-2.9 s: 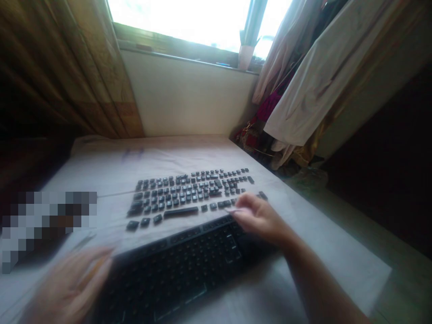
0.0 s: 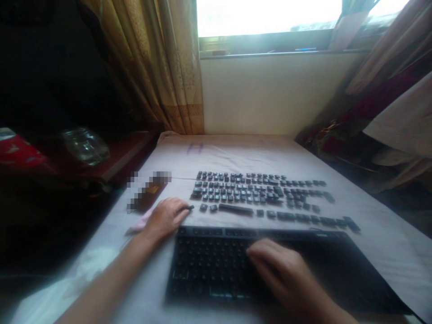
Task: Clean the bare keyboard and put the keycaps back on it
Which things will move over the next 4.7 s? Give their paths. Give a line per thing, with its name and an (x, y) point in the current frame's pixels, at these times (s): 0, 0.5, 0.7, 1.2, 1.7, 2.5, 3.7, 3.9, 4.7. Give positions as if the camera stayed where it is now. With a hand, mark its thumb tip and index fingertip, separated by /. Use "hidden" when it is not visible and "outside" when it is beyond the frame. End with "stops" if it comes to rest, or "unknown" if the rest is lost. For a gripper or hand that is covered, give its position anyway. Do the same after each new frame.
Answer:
small black keycap: (191, 208) (190, 228) (189, 238) (187, 276) (177, 286) (175, 290) (175, 290) (175, 290) (177, 280)
left hand: (188, 210)/(189, 209) (176, 245)/(183, 241) (176, 263)/(184, 259) (175, 279)/(186, 272) (159, 271)/(162, 269) (172, 286)/(168, 279) (172, 287)/(167, 282) (170, 285)/(167, 282) (165, 283)/(168, 276)
right hand: (256, 255)/(249, 264) (251, 262)/(241, 265) (230, 275)/(221, 275) (195, 280)/(192, 279) (190, 290)/(185, 285) (185, 292)/(182, 293) (188, 285)/(186, 298) (189, 285)/(186, 299) (226, 246)/(224, 254)

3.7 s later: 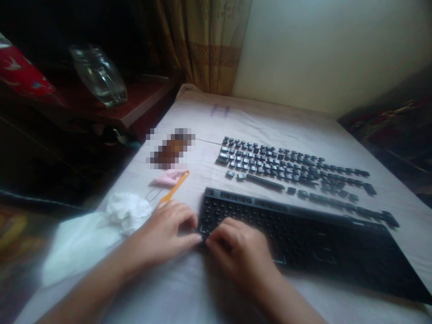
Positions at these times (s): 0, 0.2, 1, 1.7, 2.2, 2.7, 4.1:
black keyboard base: (300, 239) (300, 239) (300, 239) (305, 239) (286, 235) (282, 236) (308, 237)
small black keycap: (230, 175) (230, 175) (230, 175) (230, 175) (230, 175) (228, 173) (222, 230)
left hand: (199, 237)/(192, 232) (196, 235)/(192, 232) (191, 233)/(192, 227) (201, 218)/(207, 202) (218, 174)/(219, 173) (224, 175)/(227, 171) (207, 234)/(219, 224)
right hand: (214, 239)/(212, 248) (214, 238)/(212, 249) (260, 213)/(255, 219) unknown

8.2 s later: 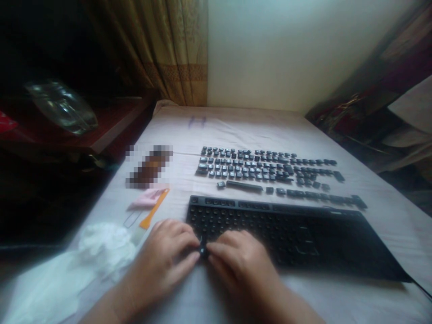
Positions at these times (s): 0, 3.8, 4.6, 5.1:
small black keycap: (221, 185) (221, 185) (222, 184) (226, 243)
right hand: (215, 252)/(206, 252) (227, 186)/(224, 183) (224, 186)/(225, 185) (231, 248)/(223, 244)

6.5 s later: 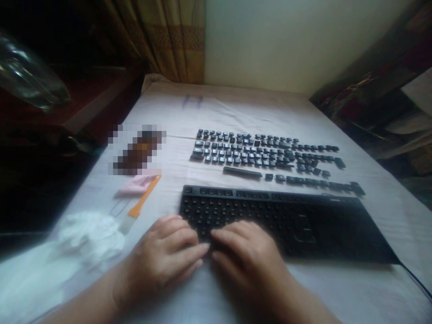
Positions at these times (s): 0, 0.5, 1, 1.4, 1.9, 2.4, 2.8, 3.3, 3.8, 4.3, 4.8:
small black keycap: (211, 245) (210, 246) (211, 248) (210, 247) (210, 248) (216, 252) (217, 245) (217, 245) (217, 245) hidden hidden
black spacebar keycap: (242, 172) (242, 172) (242, 172) (242, 172) (242, 172) (242, 172) (242, 172) (242, 172) (244, 172) (243, 229) (240, 232)
left hand: (196, 254)/(207, 249) (196, 256)/(207, 251) (197, 255)/(208, 250) (196, 254)/(208, 250) (198, 254)/(208, 251) (197, 252)/(208, 249) (194, 246)/(201, 238) (191, 233)/(200, 227) (193, 228)/(201, 220) (212, 230)/(221, 217) (215, 231)/(223, 224)
right hand: (217, 246)/(211, 241) (221, 245)/(215, 246) (218, 245)/(215, 247) (217, 245)/(215, 247) (217, 245)/(214, 248) (225, 242)/(220, 247) (249, 221)/(243, 227) (264, 180)/(257, 176) (249, 174)/(249, 173) (263, 225)/(259, 224) (258, 234)/(256, 234)

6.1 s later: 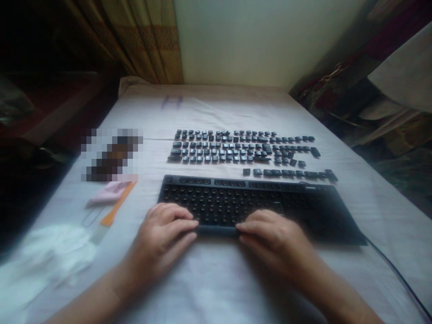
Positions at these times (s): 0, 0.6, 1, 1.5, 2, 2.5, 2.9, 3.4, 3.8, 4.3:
black spacebar keycap: (217, 230) (217, 230) (218, 230) (217, 231) (218, 232) (218, 232) (216, 230) (215, 231) (214, 231) (217, 239)
left hand: (190, 231)/(196, 224) (191, 230)/(198, 224) (192, 229)/(197, 225) (192, 230)/(196, 228) (193, 230)/(196, 228) (193, 232)/(197, 226) (192, 232)/(200, 225) (191, 231)/(200, 226) (192, 231)/(200, 226) (186, 239)/(198, 240)
right hand: (246, 233)/(236, 231) (245, 232)/(236, 231) (245, 233)/(236, 233) (245, 232)/(236, 233) (244, 235)/(237, 233) (247, 233)/(238, 232) (248, 234)/(233, 231) (247, 233)/(229, 226) (236, 236)/(220, 230) (246, 243)/(233, 241)

